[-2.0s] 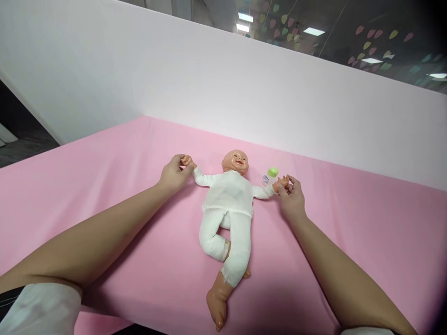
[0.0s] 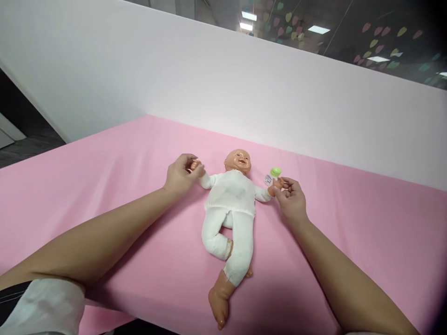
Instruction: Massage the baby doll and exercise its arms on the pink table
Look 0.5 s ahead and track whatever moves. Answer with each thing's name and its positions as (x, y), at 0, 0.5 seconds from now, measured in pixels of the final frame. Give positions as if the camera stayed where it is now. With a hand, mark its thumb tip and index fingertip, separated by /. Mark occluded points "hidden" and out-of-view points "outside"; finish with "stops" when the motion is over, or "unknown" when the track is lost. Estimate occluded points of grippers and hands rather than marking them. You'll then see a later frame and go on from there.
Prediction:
left hand: (203, 167)/(198, 160) (219, 188)/(220, 181)
right hand: (275, 189)/(282, 180) (256, 203)/(254, 192)

